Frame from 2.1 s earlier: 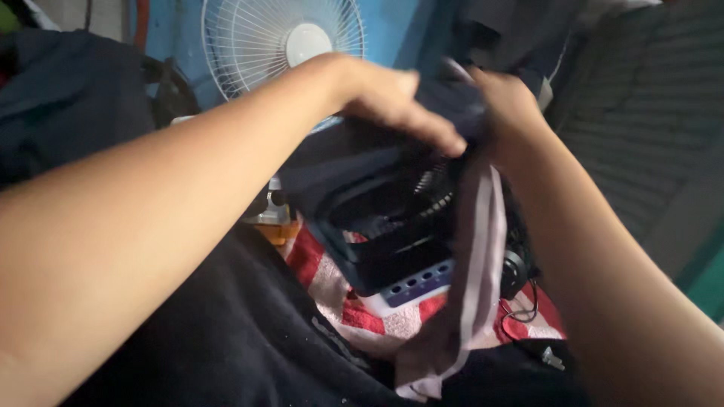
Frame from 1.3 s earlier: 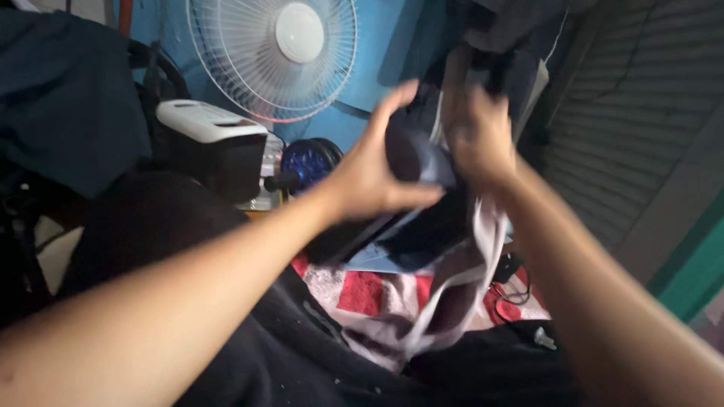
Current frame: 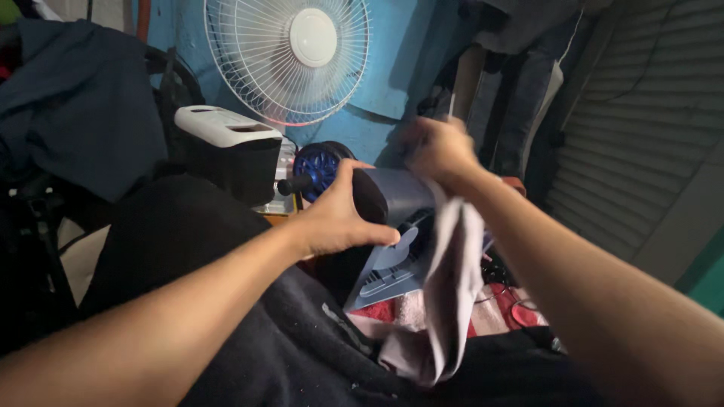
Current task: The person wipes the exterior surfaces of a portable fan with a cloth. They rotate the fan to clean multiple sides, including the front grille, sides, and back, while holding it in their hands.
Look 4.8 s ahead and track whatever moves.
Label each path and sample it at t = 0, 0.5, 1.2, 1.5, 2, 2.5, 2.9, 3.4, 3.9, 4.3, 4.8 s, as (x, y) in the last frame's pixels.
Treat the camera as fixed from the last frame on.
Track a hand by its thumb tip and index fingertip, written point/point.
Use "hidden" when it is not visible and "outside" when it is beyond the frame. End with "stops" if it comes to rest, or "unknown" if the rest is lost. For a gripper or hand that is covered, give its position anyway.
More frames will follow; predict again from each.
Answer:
blue-grey portable box fan: (402, 235) (406, 232) (409, 236) (408, 235) (408, 231) (414, 232) (413, 228) (406, 223) (398, 229) (408, 258) (419, 234)
pale pink cloth: (445, 294) (472, 303) (450, 305) (475, 314) (453, 308) (443, 311) (435, 309) (437, 313) (425, 320) (431, 341) (455, 320)
left hand: (395, 241)/(372, 172) (390, 234)/(362, 169) (398, 238)/(367, 150) (392, 239)/(375, 170) (384, 217)/(355, 162) (386, 221)/(351, 166) (389, 220)/(358, 170) (325, 155)/(321, 240) (381, 169)/(352, 158) (356, 216)/(362, 227) (387, 214)/(332, 169)
right hand: (420, 162)/(409, 140) (468, 159)/(462, 153) (376, 163)/(364, 147) (458, 161)/(460, 155) (407, 154)/(417, 156) (412, 167)/(405, 163) (410, 173)/(406, 165) (409, 171)/(404, 169) (409, 189)/(397, 181) (466, 256)/(463, 252) (488, 218)/(494, 215)

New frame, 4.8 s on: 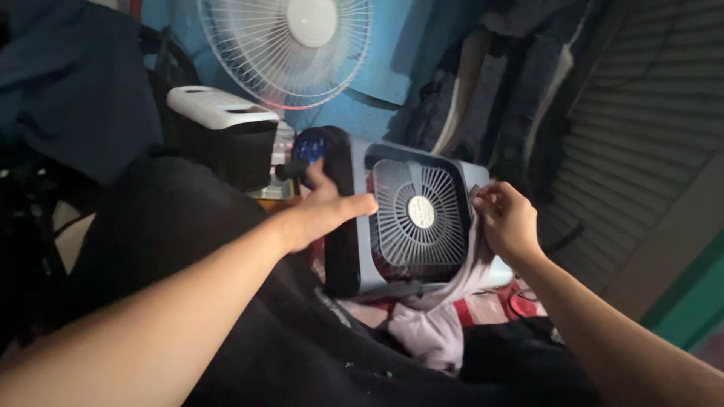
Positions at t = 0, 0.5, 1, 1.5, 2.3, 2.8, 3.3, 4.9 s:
blue-grey portable box fan: (409, 217) (388, 205) (395, 221) (403, 222) (407, 218) (398, 216) (401, 219) (405, 230)
pale pink cloth: (443, 303) (440, 291) (438, 304) (434, 295) (439, 288) (440, 284) (435, 287) (420, 330)
left hand: (377, 196)/(322, 149) (344, 199)/(300, 123) (372, 234)/(324, 131) (366, 245)/(320, 142) (374, 231)/(324, 145) (367, 193)/(341, 147) (355, 187)/(335, 176) (443, 197)/(417, 179)
right hand: (479, 202)/(485, 199) (495, 146)/(499, 144) (452, 135)/(453, 135) (414, 147)/(404, 142) (447, 143)/(455, 142) (482, 150)/(500, 151) (462, 144)/(475, 150) (495, 216)/(510, 226)

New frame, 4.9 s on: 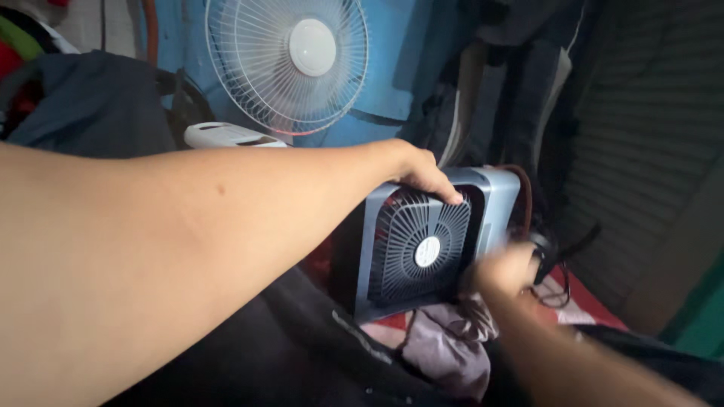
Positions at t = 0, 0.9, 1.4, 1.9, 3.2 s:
blue-grey portable box fan: (424, 240) (426, 211) (426, 210) (434, 213) (433, 212)
pale pink cloth: (450, 343) (519, 316) (513, 314) (523, 318) (515, 325)
left hand: (460, 204)/(433, 187) (418, 158)/(411, 177) (419, 167)/(370, 168) (428, 171)/(378, 163) (426, 177)/(376, 162)
right hand: (518, 219)/(535, 227) (496, 121)/(510, 122) (494, 142)/(499, 146) (513, 139)/(521, 143) (498, 105)/(514, 114)

